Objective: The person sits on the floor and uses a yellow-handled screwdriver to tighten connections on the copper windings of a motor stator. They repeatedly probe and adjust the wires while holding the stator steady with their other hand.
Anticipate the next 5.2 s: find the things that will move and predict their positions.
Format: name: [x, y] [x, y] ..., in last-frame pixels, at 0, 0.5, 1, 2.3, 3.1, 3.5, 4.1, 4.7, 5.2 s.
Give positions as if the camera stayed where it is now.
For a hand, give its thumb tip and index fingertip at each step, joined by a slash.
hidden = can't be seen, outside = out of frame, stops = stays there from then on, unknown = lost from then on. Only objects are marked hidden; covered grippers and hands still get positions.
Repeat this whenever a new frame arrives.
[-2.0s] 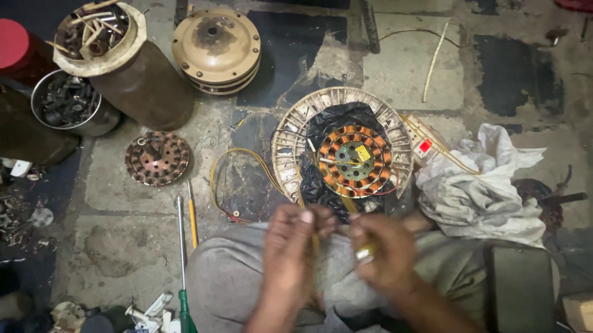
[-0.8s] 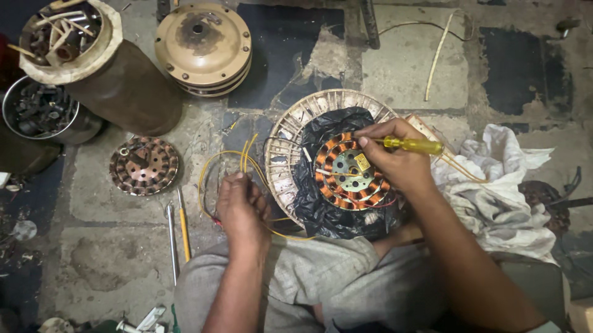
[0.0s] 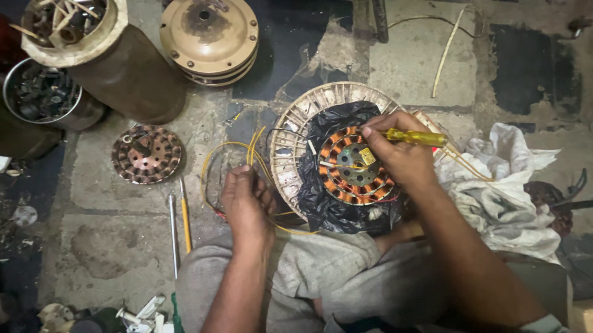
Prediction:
yellow-handled screwdriver: [408, 137] [399, 138] [403, 138] [358, 284] [437, 167] [432, 156] [427, 155] [428, 153] [468, 186]
yellow test lead wire: [230, 143] [222, 145] [221, 146] [243, 203] [223, 172] [226, 163] [228, 160] [230, 157] [236, 160]
yellow test lead wire: [285, 229] [280, 232] [281, 232] [337, 236] [357, 244] [359, 235] [362, 233] [364, 231] [384, 234]
left hand: [246, 168]/[251, 174] [241, 171]/[246, 178] [241, 170]/[247, 177] [329, 252]/[335, 256] [274, 190]/[270, 187] [274, 182]/[267, 180] [277, 179]/[272, 178] [279, 177]/[274, 176] [328, 132]/[322, 132]
right hand: [366, 131]/[376, 133] [359, 134]/[368, 135] [362, 131]/[370, 133] [358, 283]/[360, 273] [421, 168]/[416, 159] [416, 158]/[409, 149] [419, 162]/[413, 148] [419, 161]/[416, 151] [450, 184]/[445, 183]

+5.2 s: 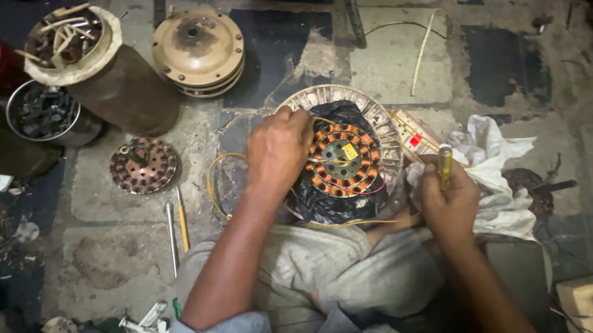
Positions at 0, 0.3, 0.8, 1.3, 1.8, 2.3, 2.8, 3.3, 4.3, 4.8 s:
yellow-handled screwdriver: [445, 168] [445, 168] [440, 167] [431, 175] [431, 174] [431, 175] [432, 176] [433, 175] [345, 212] [370, 98]
yellow test lead wire: [222, 155] [226, 156] [225, 154] [225, 153] [224, 152] [223, 152] [223, 153] [223, 152] [217, 148] [213, 140]
yellow test lead wire: [371, 221] [371, 221] [368, 220] [372, 221] [372, 220] [372, 220] [371, 219] [371, 219] [300, 201] [272, 208]
left hand: [308, 125]/[303, 125] [307, 129]/[303, 129] [308, 129]/[302, 134] [307, 129]/[303, 130] [307, 129]/[302, 130] [308, 131]/[302, 132] [307, 131]/[302, 133] [308, 131]/[301, 132] [281, 177]/[280, 175] [237, 150]/[240, 153]
right hand: [428, 168]/[424, 168] [428, 167]/[424, 163] [425, 166]/[419, 162] [422, 179]/[421, 167] [421, 177]/[418, 166] [422, 176]/[419, 167] [422, 176]/[417, 168] [422, 174]/[419, 167] [335, 201]/[329, 185] [337, 121]/[340, 116]

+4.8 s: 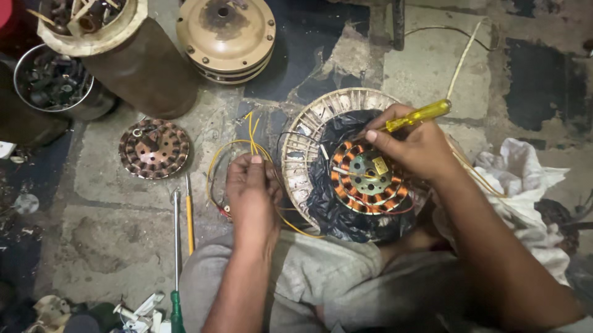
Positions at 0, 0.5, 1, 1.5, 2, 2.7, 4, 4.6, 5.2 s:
yellow-handled screwdriver: [412, 117] [410, 120] [408, 118] [409, 119] [407, 122] [430, 208] [477, 229] [467, 226] [465, 224]
yellow test lead wire: [232, 142] [238, 135] [237, 137] [239, 139] [241, 138] [252, 147] [236, 158] stops
yellow test lead wire: [287, 224] [293, 219] [292, 221] [295, 222] [296, 222] [304, 156] [405, 248] [392, 247] [390, 248]
left hand: [256, 156]/[259, 159] [259, 152]/[262, 155] [260, 156]/[263, 157] [262, 155]/[265, 157] [264, 156]/[267, 158] [304, 185]/[303, 180] [326, 140]/[321, 136] [327, 142]/[323, 140] [327, 140]/[326, 140]
right hand: [370, 137]/[374, 131] [368, 137]/[373, 134] [366, 137]/[372, 133] [366, 140]/[370, 134] [365, 141]/[370, 135] [384, 206]/[375, 195] [455, 218]/[449, 202] [448, 219]/[443, 205] [446, 218]/[442, 204]

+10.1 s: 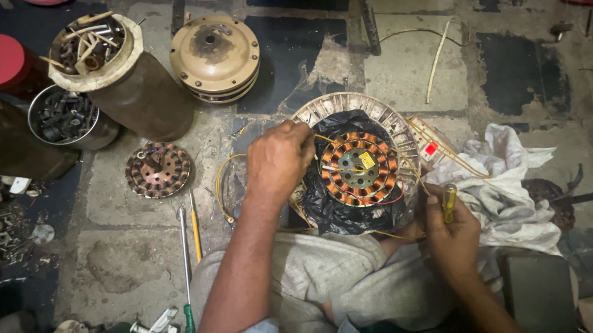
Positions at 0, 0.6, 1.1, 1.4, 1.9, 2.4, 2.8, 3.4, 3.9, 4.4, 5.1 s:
yellow-handled screwdriver: [448, 203] [448, 204] [448, 205] [448, 203] [448, 205] [449, 204] [474, 200] [439, 111] [377, 114] [369, 119] [370, 123]
yellow test lead wire: [229, 158] [228, 159] [226, 160] [226, 160] [225, 162] [225, 163] [224, 169] [223, 145] [231, 137] [229, 143] [229, 145]
yellow test lead wire: [383, 232] [383, 233] [383, 234] [383, 233] [383, 234] [382, 234] [389, 235] [277, 222] [282, 218] [283, 225] [284, 226]
left hand: [309, 138]/[304, 139] [309, 140]/[305, 140] [306, 142]/[302, 140] [310, 139]/[305, 139] [306, 139]/[305, 141] [306, 143]/[304, 143] [274, 129]/[274, 141] [235, 166]/[236, 168] [241, 162]/[243, 166] stops
right hand: [432, 199]/[428, 189] [432, 200]/[428, 190] [432, 201]/[428, 190] [431, 200]/[426, 189] [432, 201]/[427, 192] [431, 201]/[428, 191] [433, 202]/[431, 187] [417, 112]/[389, 137] [341, 142]/[346, 140] [335, 146]/[338, 140] [336, 148]/[339, 142]

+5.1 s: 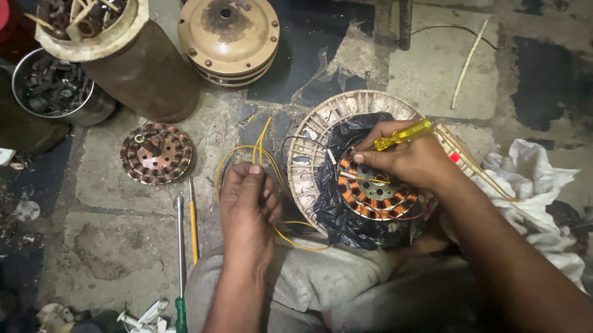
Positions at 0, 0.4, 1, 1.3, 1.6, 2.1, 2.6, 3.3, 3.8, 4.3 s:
yellow-handled screwdriver: [400, 136] [447, 210] [438, 314] [503, 263] [498, 244] [490, 242] [476, 223] stops
yellow test lead wire: [241, 147] [240, 172] [277, 250] [257, 237] [240, 219] [241, 185] [240, 184] stops
yellow test lead wire: [295, 244] [307, 252] [414, 265] [417, 287] [398, 270] [399, 265] [400, 261] stops
left hand: [257, 169]/[258, 172] [293, 191]/[292, 187] [412, 299]/[410, 291] [330, 224]/[325, 218] [323, 182]/[320, 173] [323, 178]/[319, 170] [323, 175]/[317, 172] [322, 176]/[316, 173] [332, 167]/[328, 168] [333, 168]/[328, 171]
right hand: [359, 160]/[362, 153] [414, 219]/[406, 203] [420, 321]/[419, 312] [476, 267]/[470, 250] [475, 247]/[468, 234] [467, 242]/[465, 225] [457, 227]/[454, 210] stops

